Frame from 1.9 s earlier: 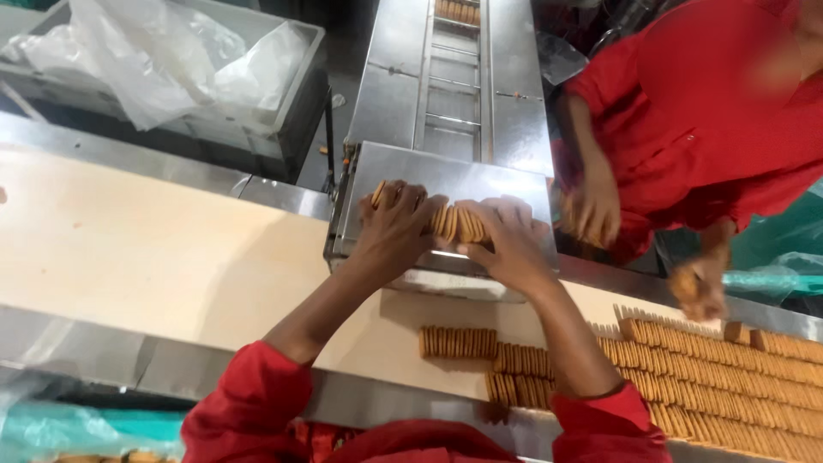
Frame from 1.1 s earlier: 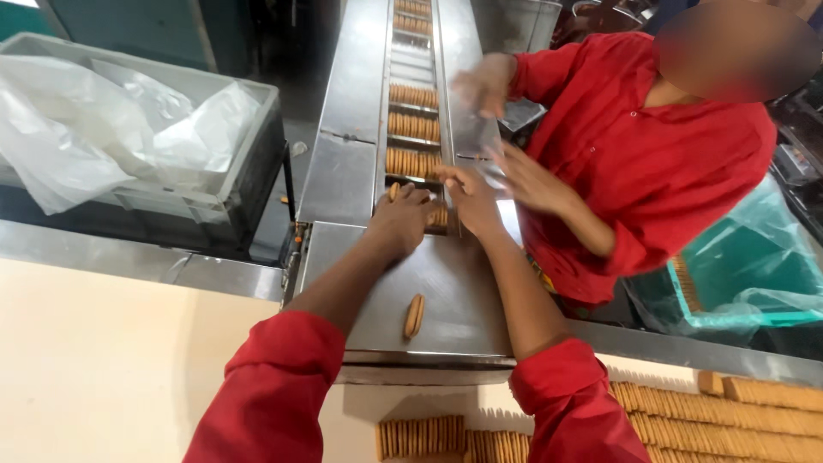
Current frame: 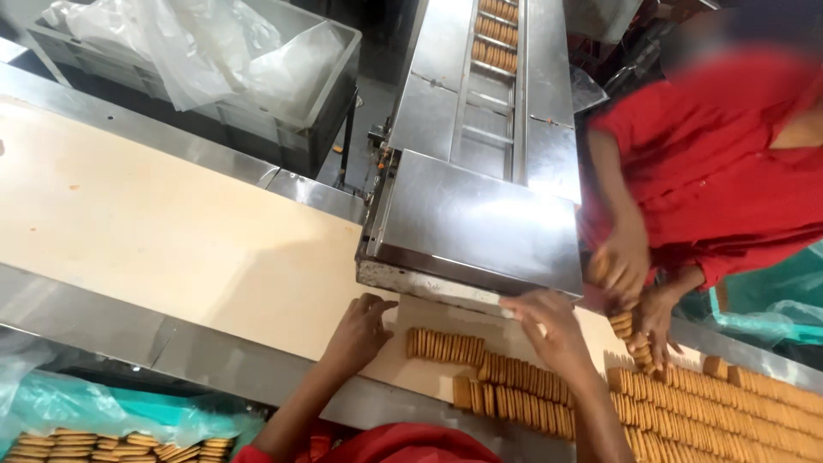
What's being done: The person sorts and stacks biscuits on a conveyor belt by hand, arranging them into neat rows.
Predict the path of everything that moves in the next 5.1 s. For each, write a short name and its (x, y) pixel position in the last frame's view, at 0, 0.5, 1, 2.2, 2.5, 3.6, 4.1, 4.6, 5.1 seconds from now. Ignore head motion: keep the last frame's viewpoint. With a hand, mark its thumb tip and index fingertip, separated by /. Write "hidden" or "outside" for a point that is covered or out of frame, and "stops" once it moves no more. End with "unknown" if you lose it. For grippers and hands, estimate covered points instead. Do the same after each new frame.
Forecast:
stack of biscuits: (445, 346) (410, 344) (406, 333) (427, 229) (422, 203) (498, 94) (498, 94) (498, 94) hidden
stack of biscuits: (521, 376) (484, 373) (457, 358) (495, 252) (502, 213) (502, 63) (502, 63) (502, 63) hidden
row of biscuits: (512, 405) (512, 405) (512, 405) (512, 405) (512, 405) (512, 405) (477, 406) (470, 402) (483, 321)
left hand: (393, 334)/(395, 308) (393, 371)/(403, 325) (419, 367)/(421, 326) (464, 257)/(469, 226) (452, 240)/(452, 200) (499, 286)/(497, 235) (438, 412)/(441, 364) (440, 416)/(442, 372) (455, 333)/(458, 298)
right hand: (514, 314)/(501, 299) (490, 385)/(480, 353) (456, 381)/(453, 323) (462, 272)/(477, 227) (476, 240)/(477, 199) (489, 205)/(489, 212) (506, 440)/(496, 389) (506, 434)/(486, 381) (522, 348)/(508, 307)

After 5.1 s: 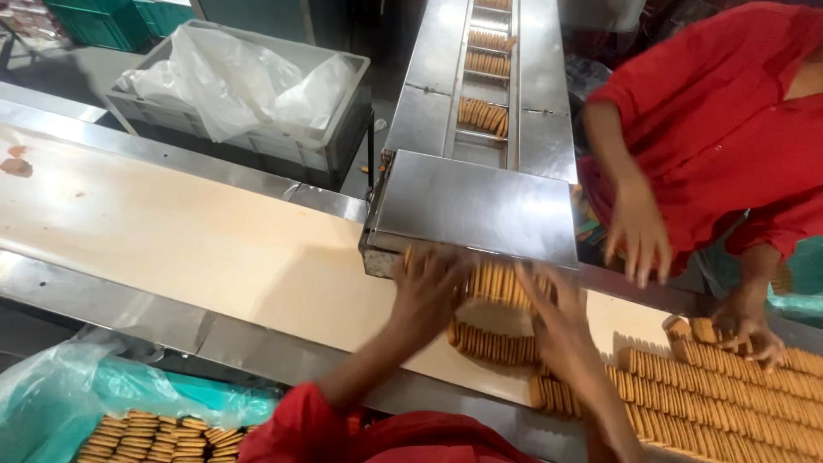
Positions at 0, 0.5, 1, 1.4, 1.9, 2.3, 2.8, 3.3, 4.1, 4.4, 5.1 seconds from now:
row of biscuits: (486, 280) (480, 192) (477, 178) (476, 172) (479, 174) (476, 170) (474, 163) (475, 168) (450, 152) (449, 157) (459, 181)
left hand: (470, 303)/(470, 267) (484, 219)/(475, 176) (484, 208)/(480, 165) (485, 208)/(484, 166) (488, 206)/(484, 163) (487, 204)/(485, 163) (488, 204)/(484, 163) (489, 204)/(484, 163) (484, 200)/(483, 159) (484, 202)/(481, 161) (458, 200)/(452, 158)
right hand: (538, 317)/(519, 273) (488, 219)/(494, 180) (491, 211)/(494, 170) (491, 209)/(493, 167) (492, 208)/(495, 165) (492, 207)/(496, 166) (493, 206)/(494, 164) (499, 206)/(503, 167) (497, 132)/(485, 104) (503, 123)/(491, 108) (460, 211)/(457, 170)

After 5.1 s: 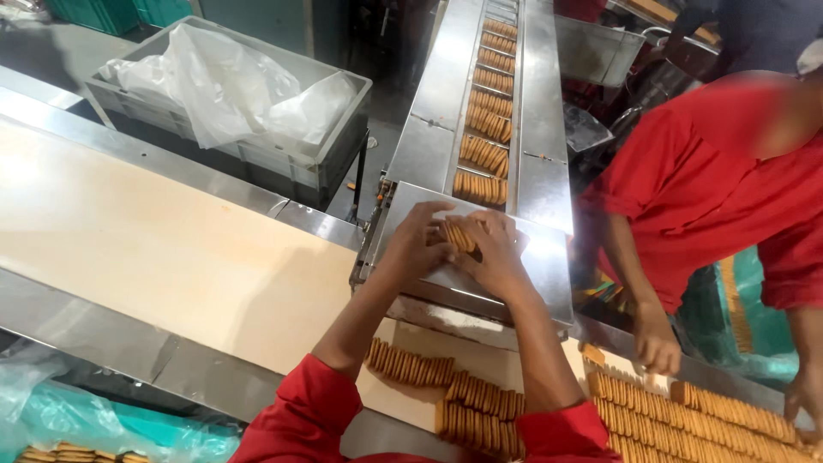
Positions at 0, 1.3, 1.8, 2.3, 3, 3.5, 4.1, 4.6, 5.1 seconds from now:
row of biscuits: (460, 235) (463, 238) (473, 238) (467, 245) (490, 237) (493, 245) (498, 242) stops
stack of biscuits: (396, 363) (396, 363) (396, 363) (396, 363) (396, 363) (396, 363) (326, 350) (451, 272) (472, 223)
left hand: (452, 248)/(449, 206) (455, 251)/(456, 207) (457, 251)/(460, 208) (455, 260)/(458, 217) (454, 264)/(461, 226) (286, 345)/(297, 303) (353, 366)/(362, 330) (448, 290)/(455, 248) (480, 260)/(478, 215)
right hand: (452, 259)/(453, 218) (456, 266)/(459, 223) (457, 262)/(463, 221) (457, 272)/(463, 231) (464, 255)/(477, 222) (469, 262)/(482, 229) (468, 263)/(484, 230) (474, 257)/(486, 225) (483, 257)/(492, 222)

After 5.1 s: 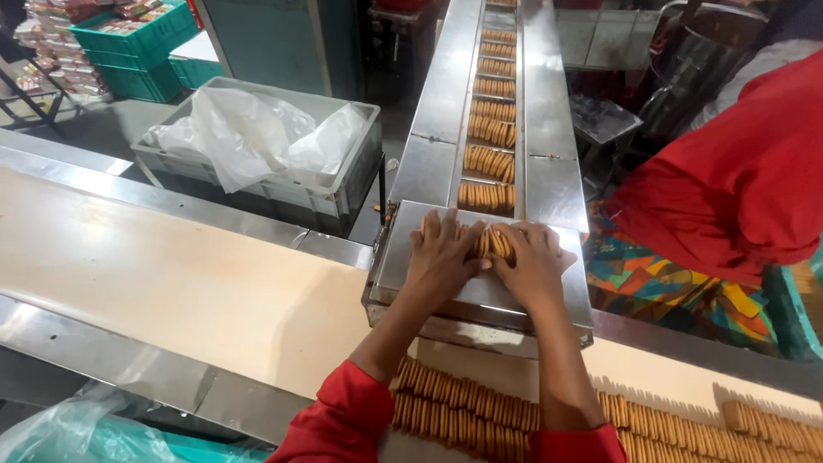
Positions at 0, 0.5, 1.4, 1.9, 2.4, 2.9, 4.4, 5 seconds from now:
row of biscuits: (504, 244) (500, 245) (504, 249) (504, 242) (504, 240) (502, 240) (493, 181) (482, 180)
stack of biscuits: (450, 234) (442, 232) (439, 235) (437, 232) (435, 226) (434, 227) (474, 200) (492, 198)
left hand: (488, 267)/(481, 222) (488, 267)/(478, 224) (489, 272)/(479, 232) (484, 266)/(475, 225) (487, 261)/(479, 219) (490, 264)/(476, 216) (486, 252)/(488, 214) (508, 239)/(506, 210)
right hand: (493, 263)/(497, 228) (491, 264)/(493, 228) (495, 273)/(494, 234) (496, 263)/(497, 226) (493, 264)/(492, 224) (493, 262)/(493, 224) (492, 178)/(491, 152) (507, 196)/(512, 173)

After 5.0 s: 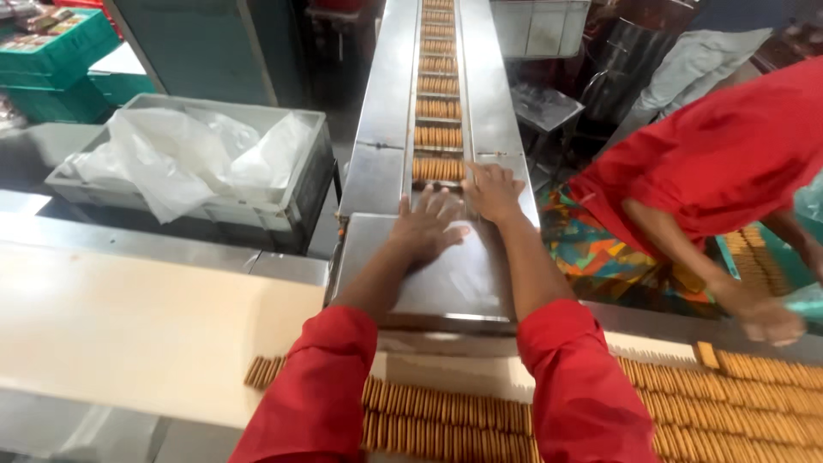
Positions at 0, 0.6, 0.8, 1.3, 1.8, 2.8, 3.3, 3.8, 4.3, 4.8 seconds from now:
row of biscuits: (399, 435) (336, 449) (334, 459) outside (382, 264) hidden hidden hidden hidden hidden
loose biscuit: hidden hidden hidden hidden (440, 272) (273, 268) hidden hidden hidden hidden
row of biscuits: (302, 381) (302, 381) (302, 381) (302, 381) (302, 381) (302, 381) (270, 388) (398, 318) (404, 258) (456, 147)
left hand: (465, 233)/(462, 202) (340, 440)/(330, 396) (339, 436)/(331, 393) (340, 437)/(331, 391) (422, 275)/(420, 235) (276, 290)/(286, 271) (255, 395)/(259, 357) (385, 321)/(394, 286) (435, 284)/(435, 243) (457, 159)/(473, 136)
right hand: (464, 183)/(467, 159) (384, 458)/(375, 402) (383, 450)/(369, 398) (382, 430)/(358, 399) (464, 258)/(456, 220) (432, 225)/(441, 212) (303, 408)/(290, 363) (402, 351)/(411, 282) (452, 204)/(457, 175) (486, 122)/(484, 106)

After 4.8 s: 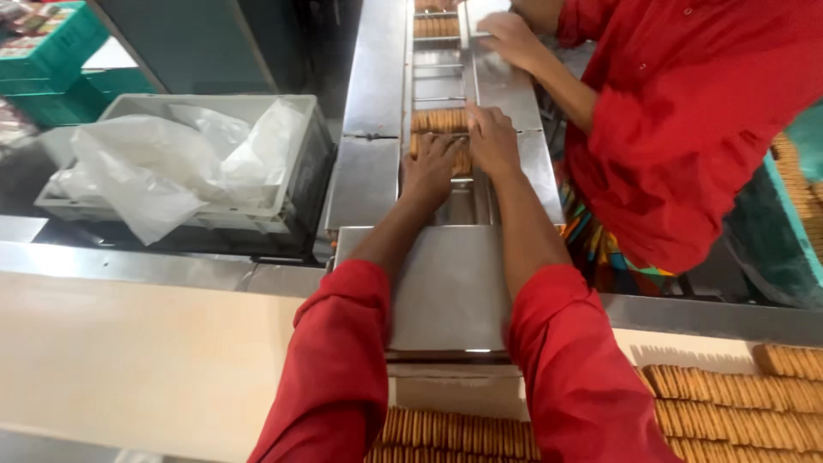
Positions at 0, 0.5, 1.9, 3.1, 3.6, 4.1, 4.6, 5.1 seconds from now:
row of biscuits: (431, 457) (431, 457) (409, 369) (440, 164) hidden hidden hidden hidden
loose biscuit: hidden hidden hidden (445, 310) (222, 397) hidden hidden hidden
row of biscuits: hidden hidden (326, 417) (326, 417) (313, 422) (323, 407) (329, 364) (407, 278)
left hand: (446, 166)/(459, 139) (475, 301)/(467, 252) (404, 391)/(391, 354) (439, 315)/(450, 289) (224, 396)/(224, 382) (301, 437)/(298, 393) (327, 393)/(310, 361) (443, 316)/(438, 270)
right hand: (472, 121)/(468, 105) (442, 175)/(434, 165) (462, 395)/(431, 356) (477, 161)/(465, 156) (327, 435)/(311, 422) (359, 430)/(328, 391) (358, 395)/(341, 355) (454, 207)/(452, 181)

